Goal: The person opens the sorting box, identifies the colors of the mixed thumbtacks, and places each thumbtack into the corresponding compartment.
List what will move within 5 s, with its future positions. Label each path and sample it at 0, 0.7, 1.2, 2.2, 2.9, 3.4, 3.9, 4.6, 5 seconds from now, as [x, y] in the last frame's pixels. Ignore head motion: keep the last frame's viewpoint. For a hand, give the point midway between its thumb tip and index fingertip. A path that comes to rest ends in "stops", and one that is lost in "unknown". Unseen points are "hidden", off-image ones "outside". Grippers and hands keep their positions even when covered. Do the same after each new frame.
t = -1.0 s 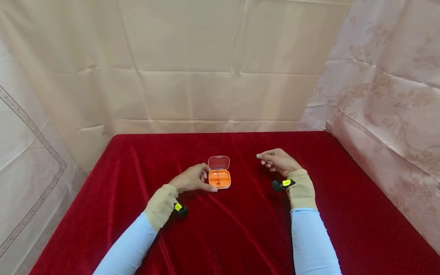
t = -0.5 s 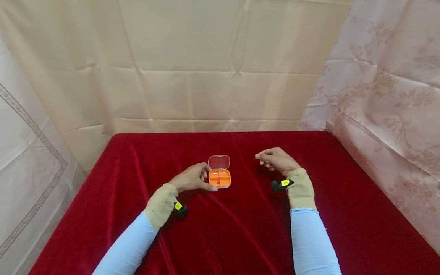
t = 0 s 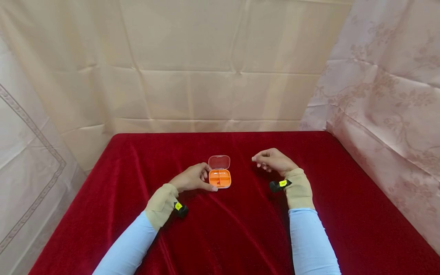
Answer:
small pale thumbtack: [252, 159] [249, 160] [247, 162] [243, 163] [240, 164] [238, 165] [236, 166] [233, 167] [231, 168]
right hand: [254, 160] [251, 160] [248, 162] [245, 164] [243, 165] [240, 166] [238, 166] [235, 167] [232, 169]

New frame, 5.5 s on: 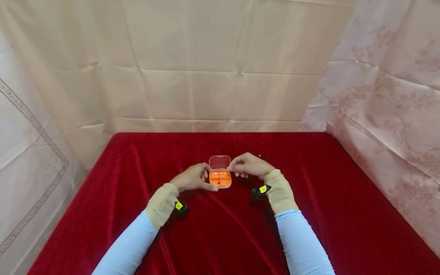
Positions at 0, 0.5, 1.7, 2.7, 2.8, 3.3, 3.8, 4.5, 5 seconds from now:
right hand: [230, 170] [229, 169] [229, 173] [264, 154] [264, 154] [237, 165] [237, 163] [247, 158] [254, 154]

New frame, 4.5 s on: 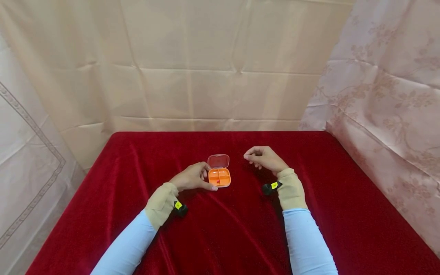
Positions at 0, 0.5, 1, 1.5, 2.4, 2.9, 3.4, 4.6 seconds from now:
black thumbtack: [266, 158] [266, 158] [266, 158] [266, 158] [266, 158] [265, 158] [268, 147] [265, 148]
right hand: [246, 157] [253, 153] [262, 150] [265, 152] [269, 156] [267, 159] [267, 150] [267, 149]

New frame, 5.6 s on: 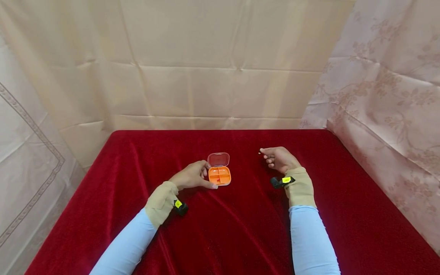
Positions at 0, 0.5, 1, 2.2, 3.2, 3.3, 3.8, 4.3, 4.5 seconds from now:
black thumbtack: [261, 150] [260, 150] [259, 150] [255, 152] [252, 152] [251, 152] [250, 153] stops
right hand: [261, 152] [260, 152] [259, 152] [256, 154] [253, 154] [253, 155] [252, 156] stops

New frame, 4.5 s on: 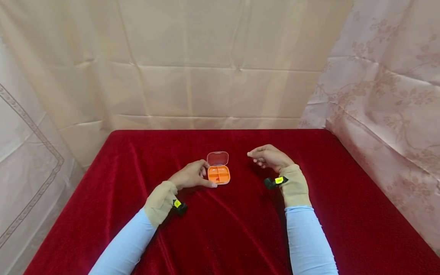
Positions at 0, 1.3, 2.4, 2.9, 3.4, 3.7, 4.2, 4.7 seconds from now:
black thumbtack: [247, 154] [242, 157] [237, 161] [235, 163] [231, 166] [229, 168] [227, 170] [226, 171]
right hand: [249, 156] [245, 158] [240, 162] [238, 164] [234, 167] [231, 169] [229, 171] [228, 173]

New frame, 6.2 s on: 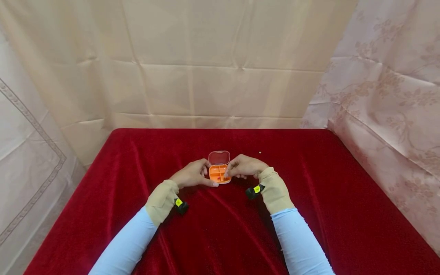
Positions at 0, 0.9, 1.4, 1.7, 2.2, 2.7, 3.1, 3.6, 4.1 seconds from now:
right hand: [228, 177] [231, 168] [236, 160] [239, 155] [249, 149] [262, 146] [263, 148] [263, 149] [261, 151]

